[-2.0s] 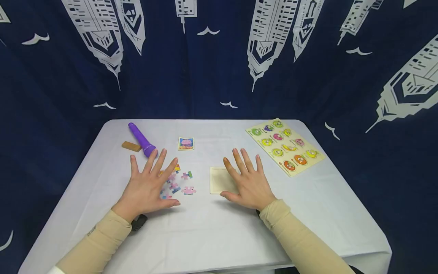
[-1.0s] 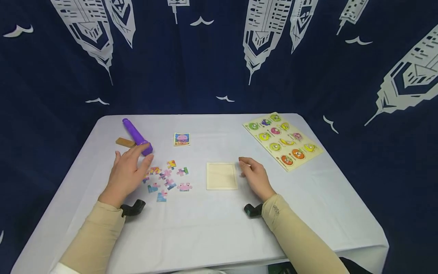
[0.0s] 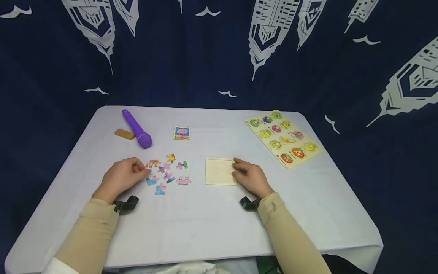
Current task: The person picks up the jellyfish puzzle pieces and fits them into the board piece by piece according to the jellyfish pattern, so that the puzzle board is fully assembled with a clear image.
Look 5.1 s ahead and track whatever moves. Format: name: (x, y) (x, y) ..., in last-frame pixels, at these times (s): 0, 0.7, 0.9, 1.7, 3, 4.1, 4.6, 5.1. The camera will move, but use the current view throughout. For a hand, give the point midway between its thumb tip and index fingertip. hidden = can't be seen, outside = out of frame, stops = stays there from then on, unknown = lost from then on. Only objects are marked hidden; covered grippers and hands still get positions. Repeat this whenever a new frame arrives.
blue and pink corner puzzle piece: (160, 190) (160, 190) (160, 190) (160, 190) (160, 190) (159, 188) (159, 185) (154, 180)
left hand: (151, 171) (153, 172) (157, 176) (164, 186) (167, 186) (165, 189) (169, 188) (166, 182)

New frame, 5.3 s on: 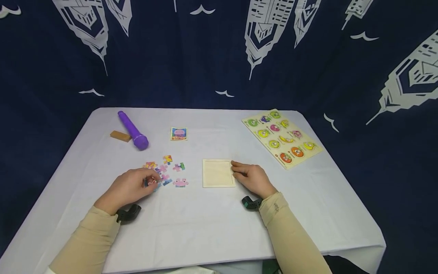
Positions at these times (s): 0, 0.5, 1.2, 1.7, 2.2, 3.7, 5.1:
blue and pink corner puzzle piece: (149, 182) (159, 178) (202, 164) (222, 168) (226, 168) stops
left hand: (161, 184) (171, 179) (207, 161) (225, 163) (228, 164) (227, 168) (186, 182)

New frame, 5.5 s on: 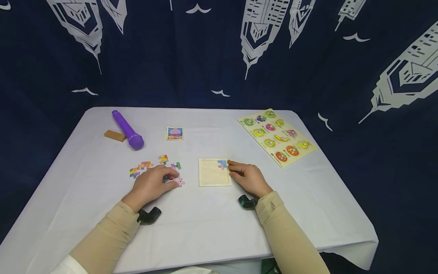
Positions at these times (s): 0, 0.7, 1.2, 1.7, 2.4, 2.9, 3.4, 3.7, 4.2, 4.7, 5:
pink jellyfish eyes puzzle piece: (178, 182) (179, 182) (178, 180) (178, 173) (180, 173) (185, 171) (198, 169) (212, 165) (217, 166) stops
left hand: (183, 180) (185, 181) (184, 180) (182, 170) (182, 172) (187, 169) (202, 166) (215, 162) stops

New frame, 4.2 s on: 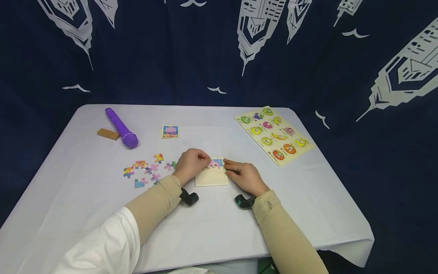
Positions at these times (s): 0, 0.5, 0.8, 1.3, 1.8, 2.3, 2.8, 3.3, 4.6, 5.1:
left hand: (215, 160) (213, 160) (213, 160) (212, 159) (212, 160) (204, 149) (141, 165) (141, 180) stops

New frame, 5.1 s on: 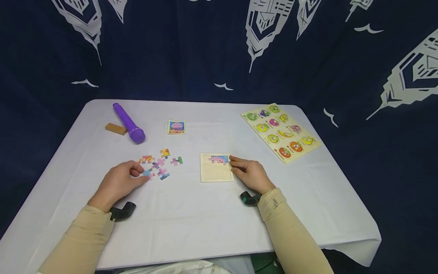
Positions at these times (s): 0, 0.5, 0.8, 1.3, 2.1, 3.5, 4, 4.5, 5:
blue and pink corner puzzle piece: (149, 174) (149, 173) (148, 173) (153, 172) (151, 171) (174, 166) (206, 161) stops
left hand: (150, 176) (151, 175) (151, 175) (151, 171) (149, 168) (175, 162) (206, 156) stops

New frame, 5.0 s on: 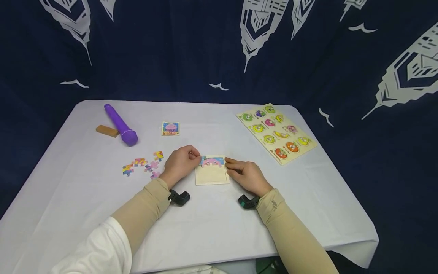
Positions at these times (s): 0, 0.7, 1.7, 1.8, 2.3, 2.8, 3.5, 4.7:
left hand: (204, 157) (205, 159) (206, 158) (206, 158) (169, 152) (143, 164) (148, 168) (155, 174)

